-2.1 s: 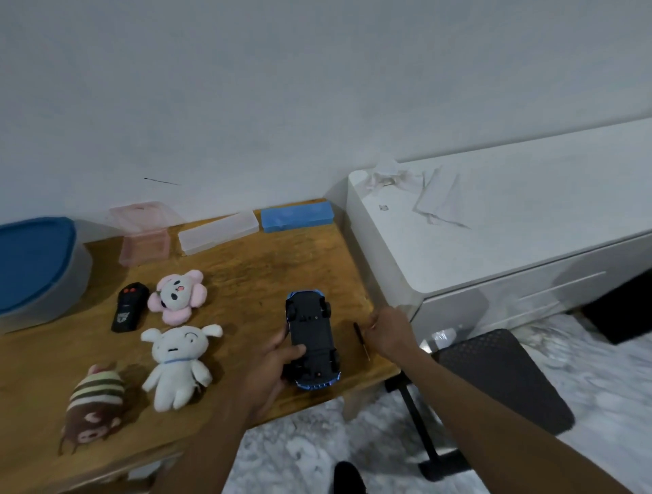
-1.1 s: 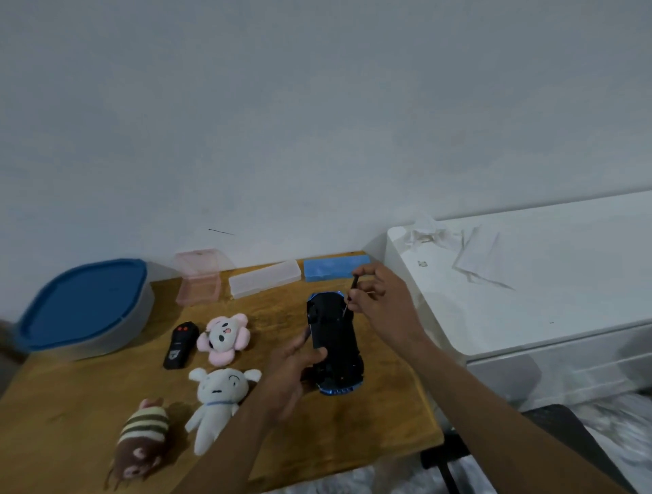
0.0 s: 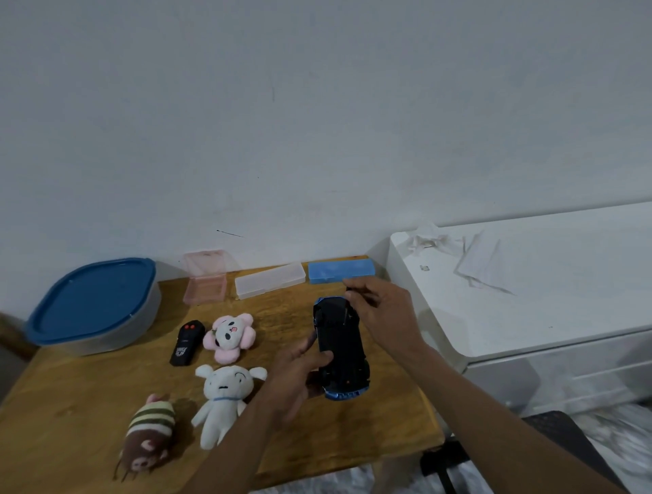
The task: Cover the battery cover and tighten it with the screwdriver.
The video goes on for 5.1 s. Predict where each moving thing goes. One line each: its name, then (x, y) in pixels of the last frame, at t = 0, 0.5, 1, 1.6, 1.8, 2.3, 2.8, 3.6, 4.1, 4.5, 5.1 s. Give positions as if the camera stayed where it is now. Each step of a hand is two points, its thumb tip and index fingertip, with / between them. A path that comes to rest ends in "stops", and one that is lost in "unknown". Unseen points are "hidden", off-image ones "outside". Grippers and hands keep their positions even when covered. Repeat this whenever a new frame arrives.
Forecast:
blue toy car: (341, 347) (341, 347) (345, 348) (344, 348) (343, 349) (342, 348) (325, 347) (320, 348) (326, 350) (327, 350) (352, 376)
small screwdriver: (358, 293) (361, 294) (361, 299) hidden hidden hidden hidden hidden hidden (364, 291) (400, 320)
left hand: (330, 356)/(333, 329) (331, 355)/(331, 330) (335, 356)/(334, 327) (333, 356)/(333, 329) (332, 356)/(331, 328) (332, 357)/(330, 330) (315, 356)/(317, 333) (310, 356)/(312, 331) (316, 358)/(317, 332) (317, 360)/(322, 333) (348, 376)/(371, 372)
right hand: (348, 292)/(344, 281) (346, 293)/(342, 283) (346, 291)/(342, 285) (340, 293)/(335, 284) (339, 295)/(336, 288) (341, 295)/(333, 285) (321, 292)/(316, 289) (317, 292)/(313, 285) (316, 294)/(312, 280) (359, 279)/(361, 262) (389, 316)/(384, 317)

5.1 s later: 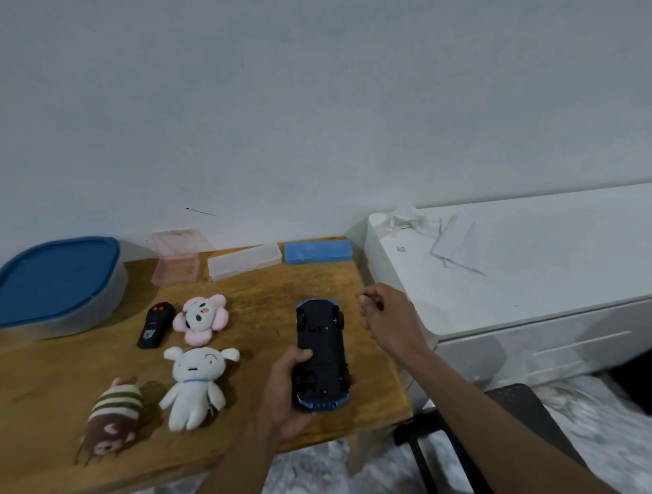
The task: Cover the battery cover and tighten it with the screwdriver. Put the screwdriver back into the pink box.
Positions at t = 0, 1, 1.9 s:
blue toy car: (322, 354) (305, 353) (309, 368)
left hand: (318, 354)/(341, 350) (328, 348)/(296, 352) (314, 329)/(269, 346)

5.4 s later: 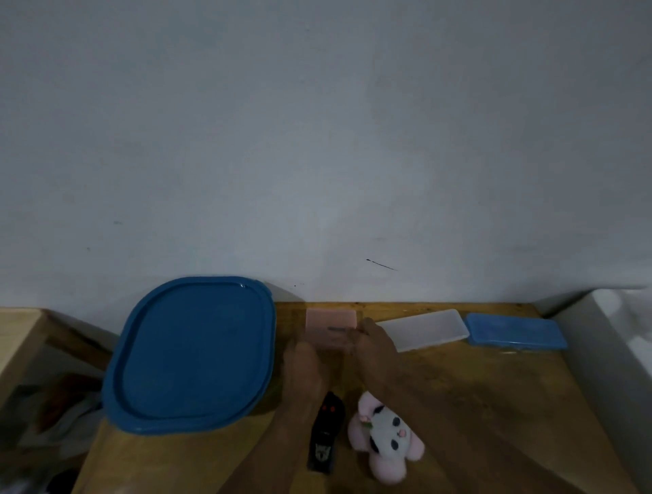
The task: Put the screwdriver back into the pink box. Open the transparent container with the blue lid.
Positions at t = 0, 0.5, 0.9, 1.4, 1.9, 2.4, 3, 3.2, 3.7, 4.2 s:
blue container lid: (192, 352) (192, 352) (192, 352) (190, 358) (205, 354) (207, 355) (205, 353) (205, 354) (202, 353) (198, 353)
left hand: (307, 334)/(321, 339) (312, 366)/(310, 359) (202, 472)/(181, 427) (122, 381)/(110, 346) (163, 372)/(132, 328) (168, 366)/(125, 325) (162, 364)/(123, 317) (160, 370)/(126, 317) (159, 369)/(121, 319) (152, 367)/(128, 298)
right hand: (343, 365)/(342, 343) (364, 367)/(357, 350) (284, 444)/(293, 408) (243, 357)/(257, 354) (225, 365)/(251, 345) (225, 366)/(279, 327) (226, 366)/(283, 323) (227, 369)/(276, 329) (219, 366)/(272, 330) (227, 359)/(266, 317)

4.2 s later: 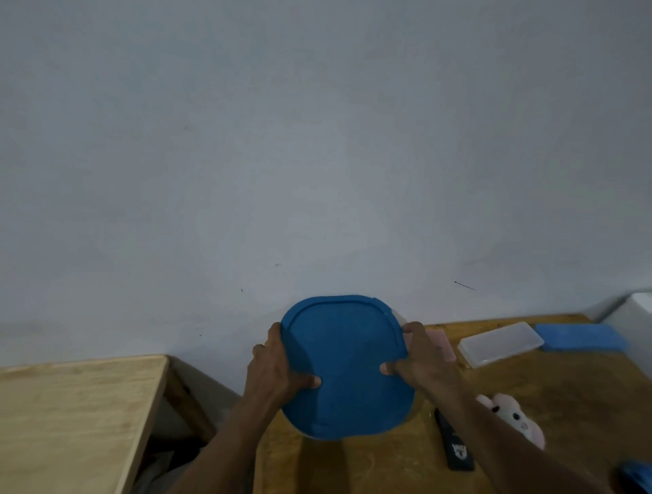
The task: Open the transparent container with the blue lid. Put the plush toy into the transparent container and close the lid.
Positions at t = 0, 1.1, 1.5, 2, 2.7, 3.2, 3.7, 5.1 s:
blue container lid: (345, 367) outside outside outside stops
black remote control: (455, 443) (455, 443) (455, 443) (455, 443) (465, 422) (441, 414) (439, 401) (312, 346)
pink flower plush: (513, 419) (513, 419) (513, 419) (513, 419) (503, 427) (482, 427) (486, 418) (350, 359)
left hand: (322, 378)/(284, 325) outside outside outside (500, 451)/(487, 405) (474, 432)/(460, 392) (474, 426)/(455, 381) (338, 352)/(323, 330)
right hand: (381, 365)/(399, 330) outside outside outside (534, 451)/(512, 410) (498, 440)/(480, 399) (500, 427)/(483, 390) (346, 366)/(342, 337)

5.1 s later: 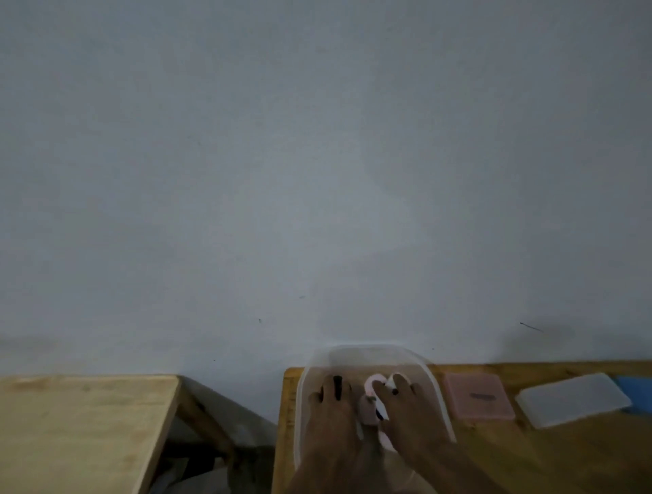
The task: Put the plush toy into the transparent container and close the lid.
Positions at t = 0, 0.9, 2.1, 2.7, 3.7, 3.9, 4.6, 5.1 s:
black remote control: (337, 390) hidden (342, 405) stops
pink flower plush: (381, 403) (398, 404) stops
white dog plush: hidden hidden outside outside (399, 444) (394, 455) (397, 475) outside
brown striped plush: hidden hidden outside outside (342, 418) (350, 435) (351, 458) (347, 480)
left hand: (371, 414)/(351, 370) (394, 463)/(380, 437) outside outside (373, 439)/(347, 391) (370, 465)/(352, 409) (351, 478)/(353, 424) outside
right hand: (377, 415)/(372, 377) (453, 444)/(451, 411) outside outside (380, 445)/(400, 381) (379, 460)/(393, 404) (401, 479)/(402, 422) outside

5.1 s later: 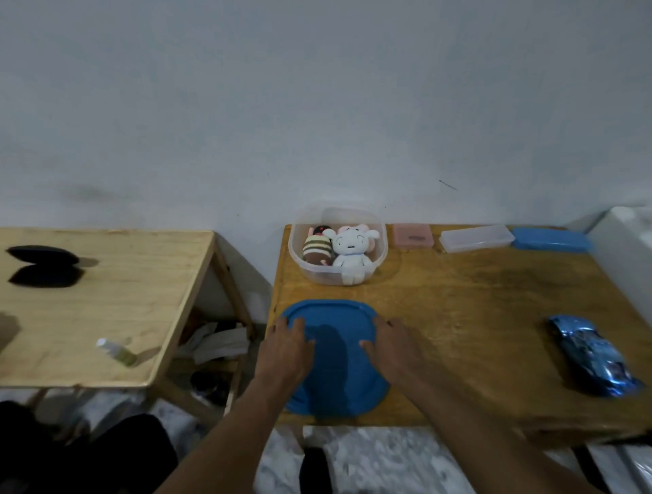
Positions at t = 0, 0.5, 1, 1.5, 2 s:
blue container lid: (332, 358) (333, 362) (330, 319) (341, 273) (341, 261)
left hand: (312, 337)/(301, 317) (284, 380)/(279, 342) (271, 341)/(262, 290) (289, 269)/(286, 238) (298, 242)/(300, 234)
right hand: (360, 336)/(372, 321) (381, 365)/(381, 361) (374, 324)/(379, 303) unknown

